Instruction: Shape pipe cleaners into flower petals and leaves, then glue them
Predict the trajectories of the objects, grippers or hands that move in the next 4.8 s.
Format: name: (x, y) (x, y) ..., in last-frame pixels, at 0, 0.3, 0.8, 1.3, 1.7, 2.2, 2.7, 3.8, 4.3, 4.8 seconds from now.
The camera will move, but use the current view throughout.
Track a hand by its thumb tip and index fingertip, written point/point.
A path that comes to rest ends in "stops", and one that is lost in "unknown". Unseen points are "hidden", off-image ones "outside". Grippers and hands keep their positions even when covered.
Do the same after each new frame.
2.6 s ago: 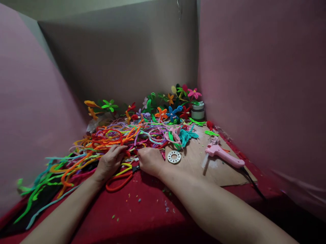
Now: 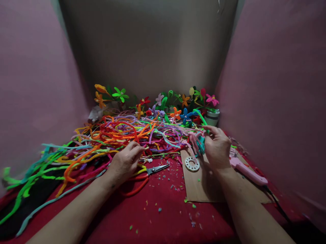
green pipe cleaner leaf: (201, 117) (190, 123) (177, 125) (183, 142) (184, 147) stops
pair of green pipe cleaners: hidden hidden hidden hidden hidden hidden (183, 125) (182, 125) (187, 122) (188, 119)
left hand: (142, 153)/(147, 151) (143, 153)/(146, 151) (146, 151)/(149, 148) (169, 168)/(173, 168) (167, 175)/(172, 176) (166, 177)/(172, 179) (166, 177)/(170, 182) stops
right hand: (206, 133)/(204, 127) (194, 135)/(195, 130) (185, 143)/(185, 144) (190, 147)/(192, 149) (191, 126)/(188, 127) (191, 132)/(187, 134) (189, 129)/(188, 130) (189, 129)/(188, 129) (191, 122)/(189, 117) (191, 120)/(190, 115)

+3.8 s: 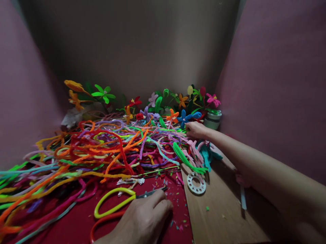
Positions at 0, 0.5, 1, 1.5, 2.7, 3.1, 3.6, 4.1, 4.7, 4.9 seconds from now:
pair of green pipe cleaners: (181, 130) (187, 126) (188, 123) (188, 122) (188, 120) (185, 124) (186, 124) (187, 125) (189, 119) (191, 117)
left hand: (164, 212)/(170, 218) (164, 212)/(169, 219) (164, 212)/(171, 219) (164, 213)/(171, 219) (184, 118)/(185, 119) (174, 119)/(173, 120) (176, 119)/(176, 121) (184, 119)/(183, 122) (182, 131)/(180, 133) (180, 131)/(179, 134)
right hand: (189, 134)/(187, 134) (191, 126)/(189, 121) (191, 124)/(190, 119) (189, 124)/(192, 122) (187, 122)/(191, 122) (190, 122)/(193, 122) (190, 125)/(192, 123) unknown

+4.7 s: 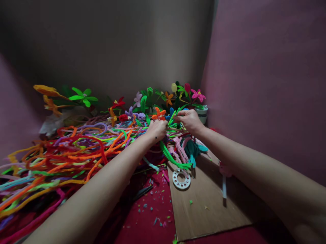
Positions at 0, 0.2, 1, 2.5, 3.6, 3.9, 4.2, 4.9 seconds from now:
pair of green pipe cleaners: (174, 117) (176, 114) (176, 158) (113, 154) (127, 164) (125, 163) (123, 162) (120, 159)
left hand: (169, 129)/(167, 131) (167, 129)/(166, 133) (151, 137)/(152, 131) (99, 149)/(95, 154) (104, 165)/(112, 161) (100, 163)/(108, 158) (97, 162)/(103, 156) (75, 161)/(84, 154)
right hand: (173, 118)/(175, 119) (181, 106)/(182, 108) (196, 173)/(191, 175) (139, 153)/(139, 154) (150, 153)/(149, 153) (153, 153)/(151, 154) (153, 153)/(151, 153) (160, 146)/(155, 147)

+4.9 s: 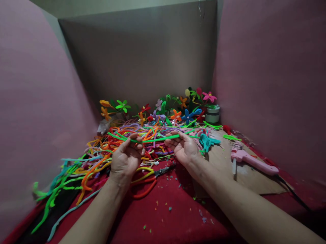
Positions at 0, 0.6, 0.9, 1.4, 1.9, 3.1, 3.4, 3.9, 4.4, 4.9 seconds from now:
pair of green pipe cleaners: (154, 140) (155, 142) (155, 143) (154, 139) (153, 139) (155, 143) (156, 143) (158, 146) (160, 148) (159, 151)
left hand: (131, 140)/(136, 136) (128, 138)/(135, 138) (130, 138)/(135, 140) (129, 137)/(134, 137) (119, 133)/(126, 137) (152, 145)/(154, 149) (151, 144)/(152, 143) (152, 151)/(153, 150) (151, 147)/(155, 148) (158, 157)/(156, 160)
right hand: (179, 134)/(176, 133) (175, 135)/(170, 131) (174, 134)/(175, 134) (180, 130)/(178, 134) (184, 130)/(182, 134) (180, 132)/(179, 136) (178, 132)/(177, 137) (161, 143)/(159, 147) (161, 143)/(162, 148) (160, 144)/(163, 151)

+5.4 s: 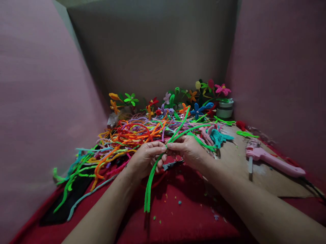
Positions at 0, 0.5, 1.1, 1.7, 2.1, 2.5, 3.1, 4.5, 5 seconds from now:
left hand: (167, 149)/(166, 151) (166, 148)/(165, 149) (169, 147)/(172, 151) (169, 144)/(167, 143) (167, 145)/(167, 143) (168, 147)/(169, 147) (167, 146)/(166, 150) (167, 146)/(168, 145) (165, 139)/(165, 143)
right hand: (167, 145)/(167, 148) (170, 146)/(169, 148) (168, 143)/(170, 147) (169, 143)/(168, 142) (168, 148)/(167, 147) (171, 148)/(169, 146) (168, 142)/(169, 145) (166, 150)/(167, 147) (161, 153)/(164, 142)

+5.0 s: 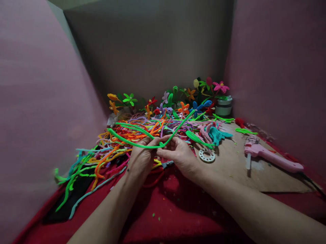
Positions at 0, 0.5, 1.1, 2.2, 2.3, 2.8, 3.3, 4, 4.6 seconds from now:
pair of green pipe cleaners: (160, 145) (163, 145) (162, 146) (141, 137) (147, 139) (157, 143) (157, 144) (156, 150) (157, 148)
left hand: (163, 138)/(163, 142) (167, 142)/(167, 145) (164, 141)/(164, 144) (143, 131)/(143, 134) (149, 134)/(149, 136) (157, 138)/(158, 139) (159, 138)/(158, 140) (156, 147)/(156, 144) (153, 135)/(152, 139)
right hand: (159, 152)/(162, 141) (166, 146)/(161, 144) (166, 141)/(161, 140) (170, 139)/(164, 131) (164, 144)/(158, 147) (161, 146)/(159, 150) (161, 146)/(160, 150) (152, 163)/(155, 156) (158, 155)/(158, 162)

